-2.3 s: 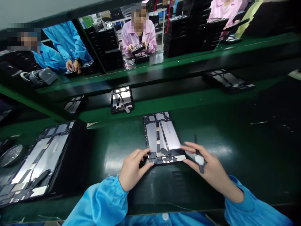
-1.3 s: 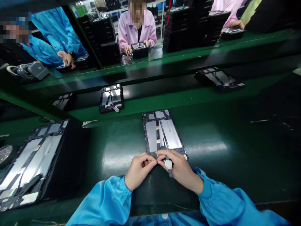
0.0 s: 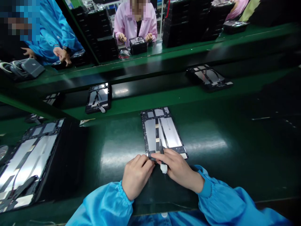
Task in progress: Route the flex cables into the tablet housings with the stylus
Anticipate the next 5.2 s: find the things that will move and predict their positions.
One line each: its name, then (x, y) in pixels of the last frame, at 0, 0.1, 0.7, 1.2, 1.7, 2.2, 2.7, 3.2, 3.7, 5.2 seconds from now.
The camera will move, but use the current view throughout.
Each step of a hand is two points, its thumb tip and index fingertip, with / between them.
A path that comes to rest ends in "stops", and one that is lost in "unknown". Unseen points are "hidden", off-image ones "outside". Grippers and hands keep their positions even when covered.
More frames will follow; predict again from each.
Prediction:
black tweezer-like stylus with white wrap: (163, 164) (162, 165) (164, 165) (167, 165) (177, 168) (186, 163) (176, 170) (184, 172) (182, 171) (163, 143)
left hand: (152, 164)/(152, 166) (150, 165)/(152, 164) (147, 167)/(153, 162) (147, 167)/(155, 161) (147, 167)/(154, 161) (145, 167)/(154, 162) (146, 167)/(153, 163) (161, 196)/(169, 191) (161, 194)/(172, 196) (148, 168)/(152, 164)
right hand: (165, 161)/(150, 155) (166, 161)/(149, 156) (165, 159)/(151, 155) (163, 160)/(154, 154) (166, 164)/(163, 163) (173, 160)/(170, 160) (164, 168)/(160, 167) (173, 176)/(176, 178) (171, 173)/(176, 178) (155, 149)/(159, 149)

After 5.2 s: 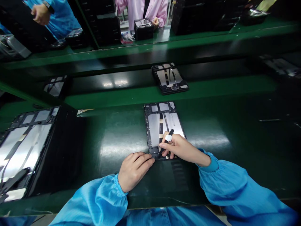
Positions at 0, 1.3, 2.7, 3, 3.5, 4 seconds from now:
black tweezer-like stylus with white wrap: (167, 139) (183, 145) (179, 138) (167, 108) (153, 91) (183, 132)
open black tablet housing with flex cables: (164, 129) (164, 129) (141, 140) (104, 107) (85, 76) (85, 76)
open black tablet housing with flex cables: (169, 78) (169, 78) (169, 78) (169, 78) (136, 80) (156, 119)
left hand: (150, 164)/(154, 160) (149, 164)/(159, 158) (124, 148)/(121, 135) (98, 120)/(94, 115) (121, 93)/(117, 90) (146, 144)/(142, 127)
right hand: (158, 145)/(162, 145) (171, 146)/(175, 148) (175, 131)/(167, 132) (161, 103)/(157, 101) (151, 91)/(151, 85) (174, 137)/(174, 119)

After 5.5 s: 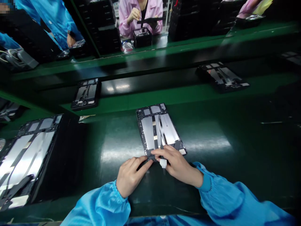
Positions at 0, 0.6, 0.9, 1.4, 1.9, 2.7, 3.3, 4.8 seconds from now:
black tweezer-like stylus with white wrap: (163, 161) (163, 161) (163, 161) (162, 162) (164, 161) (178, 166) (176, 167) (185, 162)
left hand: (145, 165)/(152, 160) (146, 165)/(152, 161) (147, 165)/(154, 162) (147, 165)/(152, 160) (145, 166)/(153, 161) (146, 165)/(154, 159) (146, 166)/(153, 161) (166, 190)/(171, 181)
right hand: (167, 160)/(150, 153) (163, 158)/(151, 153) (165, 158)/(150, 153) (166, 158)/(150, 154) (162, 157)/(151, 153) (167, 162)/(164, 162) (166, 166)/(160, 165) (175, 162)/(177, 167)

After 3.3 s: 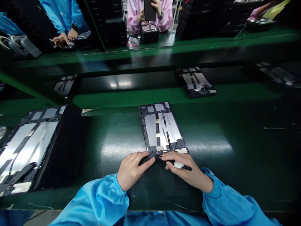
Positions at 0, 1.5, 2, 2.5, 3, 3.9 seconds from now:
black tweezer-like stylus with white wrap: (178, 164) (187, 161) (168, 138) (167, 139) (167, 139) (177, 142)
left hand: (147, 162)/(154, 158) (166, 187)/(170, 178) (149, 164)/(153, 161) (149, 163)/(152, 159) (149, 163)/(153, 159) (146, 163)/(154, 158)
right hand: (167, 163)/(161, 161) (177, 160)/(178, 165) (157, 144)/(161, 145) (156, 144)/(161, 145) (157, 143)/(161, 145) (167, 144)/(169, 148)

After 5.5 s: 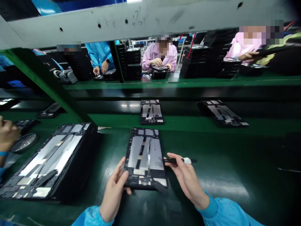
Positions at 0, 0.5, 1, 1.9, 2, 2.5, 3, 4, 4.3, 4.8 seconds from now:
black tweezer-like stylus with white wrap: (182, 161) (156, 124) (161, 121) (202, 181) (207, 186) (208, 196) (178, 192) stops
open black tablet housing with flex cables: (145, 158) (115, 127) (116, 123) (116, 113) stops
open black tablet housing with flex cables: (151, 112) (148, 110) (150, 109) (173, 157) (176, 160) (172, 160) (172, 158) stops
left hand: (129, 169)/(125, 156) (103, 135)/(100, 130) unknown
right hand: (177, 156)/(168, 154) (154, 125)/(153, 117) (159, 122)/(158, 115) (192, 187)/(192, 166) (194, 190)/(194, 171) (193, 188)/(191, 176) (171, 184)/(166, 180) (173, 187)/(165, 179) (177, 190)/(164, 180) (172, 187)/(163, 179)

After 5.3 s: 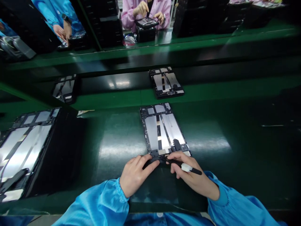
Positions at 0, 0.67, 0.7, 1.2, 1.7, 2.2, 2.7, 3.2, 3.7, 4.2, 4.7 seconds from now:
black tweezer-like stylus with white wrap: (185, 167) (185, 166) (183, 168) (189, 164) (182, 166) (170, 141) (170, 143) (170, 143) (175, 144) (180, 146) (180, 146)
left hand: (149, 166)/(157, 160) (148, 168)/(156, 163) (148, 167)/(156, 163) (154, 178)/(161, 173) (161, 185)/(170, 181) (151, 169)/(154, 166) (150, 169)/(154, 165) (150, 168)/(154, 165) (148, 169)/(157, 163) (148, 167)/(156, 162) (149, 166)/(158, 160)
right hand: (172, 163)/(166, 160) (172, 163)/(167, 161) (171, 164)/(167, 163) (174, 165)/(173, 166) (172, 168)/(175, 172) (159, 147)/(164, 148) (158, 148)/(163, 149) (159, 147)/(163, 149) (164, 146)/(168, 150) (170, 148)/(173, 153) (170, 147)/(172, 152)

